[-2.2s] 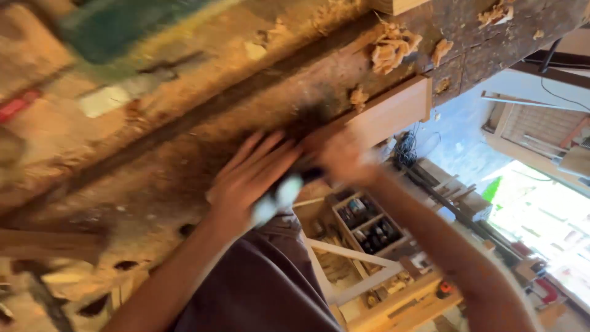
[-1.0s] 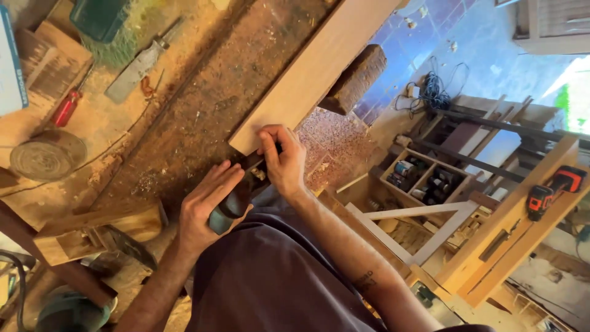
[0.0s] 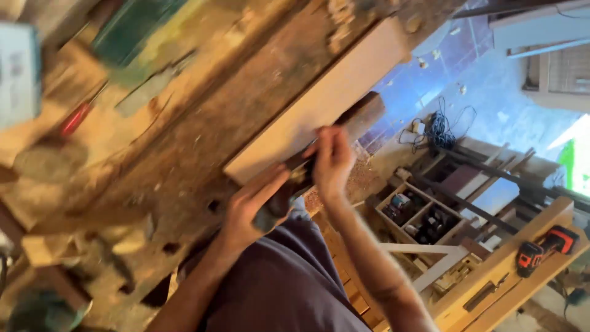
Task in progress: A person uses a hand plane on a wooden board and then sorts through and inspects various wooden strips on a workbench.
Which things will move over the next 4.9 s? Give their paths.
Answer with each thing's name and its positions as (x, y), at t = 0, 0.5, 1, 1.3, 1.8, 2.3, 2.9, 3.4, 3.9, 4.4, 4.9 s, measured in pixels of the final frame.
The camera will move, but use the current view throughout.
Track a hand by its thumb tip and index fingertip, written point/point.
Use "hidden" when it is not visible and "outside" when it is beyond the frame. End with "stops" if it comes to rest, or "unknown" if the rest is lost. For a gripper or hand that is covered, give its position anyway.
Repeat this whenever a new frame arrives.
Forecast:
dark wooden hand plane: (290, 183) (234, 219) (454, 8) (358, 113) (209, 233) (379, 58) (387, 122) outside outside outside outside
round brown coiled roll: (51, 159) (51, 159) (51, 159) (51, 159) (51, 159) (51, 159) (51, 159) (51, 159) (59, 170) (174, 195) (291, 181)
left hand: (295, 204)/(294, 168) (240, 242)/(233, 207) (440, 45)/outside (351, 140)/(354, 88) (219, 255)/(203, 223) (376, 84)/(382, 34) (372, 162)/(384, 109) outside outside outside outside
right hand: (329, 126)/(318, 130) (266, 168)/(259, 170) outside (399, 50)/(384, 63) (229, 178)/(222, 178) (412, 8)/(398, 20) (418, 113)/(370, 110) (350, 187)/(330, 177) (57, 236)/(25, 201) (137, 275)/(128, 237) (256, 239)/(265, 195)

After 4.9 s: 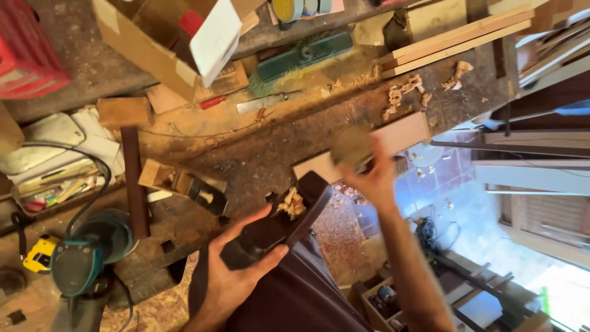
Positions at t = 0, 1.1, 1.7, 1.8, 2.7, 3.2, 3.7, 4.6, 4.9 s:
dark wooden hand plane: (279, 219) (294, 151) (454, 92) (435, 97) (333, 160) (460, 115) (352, 194) (329, 164) (431, 119)
round brown coiled roll: (353, 148) hidden (377, 42) stops
left hand: (283, 244)/(269, 206) (299, 167)/(299, 138) (432, 112)/(451, 81) (422, 118)/(437, 84) (335, 172)/(347, 145) (442, 133)/(464, 104) (339, 211)/(363, 181) (330, 178)/(340, 151) (428, 127)/(446, 97)
right hand: (335, 162)/(351, 134) (302, 126)/(301, 134) (474, 68)/(466, 75) (471, 70)/(454, 74) (353, 142)/(349, 149) (492, 99)/(477, 103) (358, 194)/(356, 193) (347, 142)/(341, 148) (450, 94)/(441, 101)

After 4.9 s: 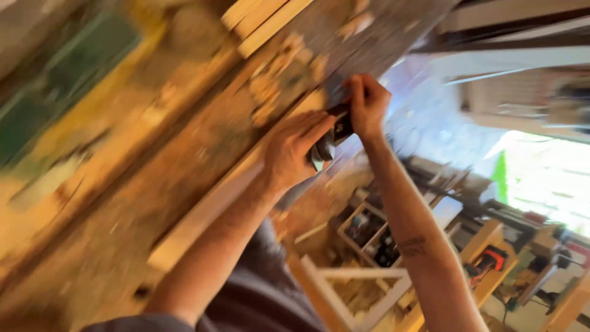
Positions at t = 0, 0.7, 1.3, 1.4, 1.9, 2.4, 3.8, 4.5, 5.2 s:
dark wooden hand plane: (334, 131) outside outside outside (89, 327) (324, 43) (135, 331) (227, 282) (323, 150)
left hand: (328, 150)/(339, 112) outside outside/(144, 303) (165, 326)/(159, 277) (161, 327)/(167, 267) (335, 84)/(345, 32) (183, 324)/(187, 274) (252, 259)/(252, 229) (321, 155)/(315, 125)
right hand: (359, 73)/(350, 83) (199, 257)/(193, 259) (175, 242)/(178, 246) (187, 224)/(191, 230) (196, 216)/(195, 219) outside/(362, 3) (207, 291)/(202, 251) (265, 243)/(276, 214) (332, 146)/(342, 129)

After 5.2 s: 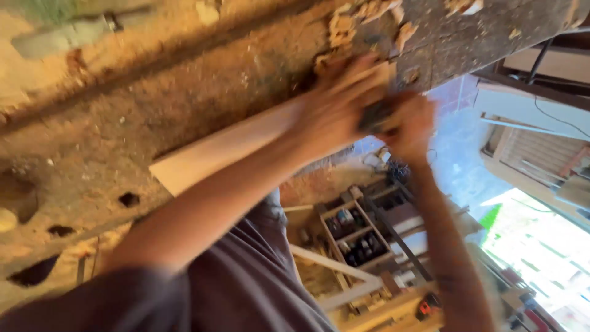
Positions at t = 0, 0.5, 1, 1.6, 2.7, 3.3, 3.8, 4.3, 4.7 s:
dark wooden hand plane: (380, 115) (329, 171) (216, 198) outside (209, 15) stops
light wooden hand plane: outside outside outside outside outside outside (104, 224) (127, 193) (426, 73)
left hand: (364, 126)/(374, 89) (308, 213)/(316, 165) (184, 265)/(151, 224) (231, 47)/(187, 6) outside (7, 297)/outside (76, 282)/(61, 246) (105, 230)/(117, 178) (434, 95)/(473, 47)
right hand: (371, 124)/(387, 111) (336, 204)/(349, 180) (321, 241)/(317, 240) (306, 214)/(320, 186) (129, 293)/(126, 276) (190, 287)/(184, 276) (90, 264)/(98, 207) (121, 226)/(135, 167) (432, 92)/(468, 41)

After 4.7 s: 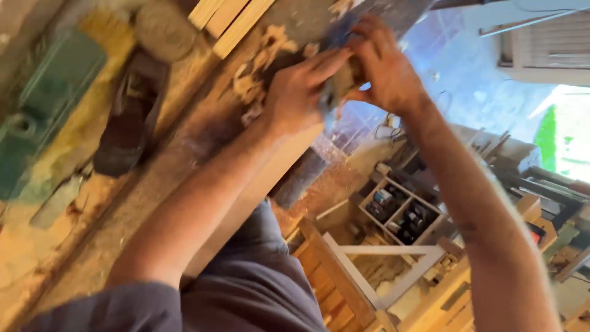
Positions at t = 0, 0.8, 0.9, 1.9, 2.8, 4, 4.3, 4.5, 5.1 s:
light wooden hand plane: (341, 81) (152, 330) outside (132, 318) (162, 258) outside (145, 318) (207, 232) (320, 107)
left hand: (345, 108)/(346, 61) outside outside outside outside outside outside (178, 259)/(196, 220) (314, 133)/(316, 84)
right hand: (337, 110)/(347, 52) outside/(177, 302) outside/(135, 331) outside/(131, 329) outside/(168, 286) (155, 331)/(150, 314) (128, 300)/(130, 293) (231, 196)/(211, 189) (357, 26)/(343, 39)

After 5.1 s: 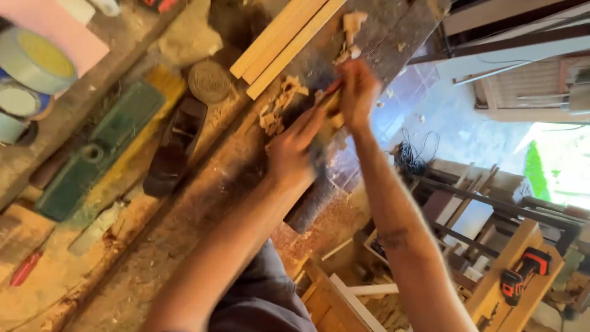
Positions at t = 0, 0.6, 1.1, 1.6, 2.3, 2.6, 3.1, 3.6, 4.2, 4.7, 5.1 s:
light wooden hand plane: (330, 120) (257, 276) outside (293, 143) (204, 311) outside (300, 159) (305, 220) outside (368, 91) (259, 273)
left hand: (327, 138)/(330, 96) (245, 306)/(251, 274) outside (291, 172)/(299, 136) outside/(202, 291) outside (289, 180)/(305, 149) (303, 249)/(310, 208) outside/(167, 328) (356, 122)/(364, 90) (256, 297)/(260, 267)
right hand: (360, 54)/(348, 65) (301, 248)/(304, 249) (166, 299)/(166, 300) (315, 109)/(311, 118) (269, 250)/(266, 241) (150, 315)/(153, 312) (322, 133)/(312, 136) (340, 169)/(322, 173) (191, 288)/(191, 290) (384, 59)/(383, 70) (288, 218)/(281, 230)

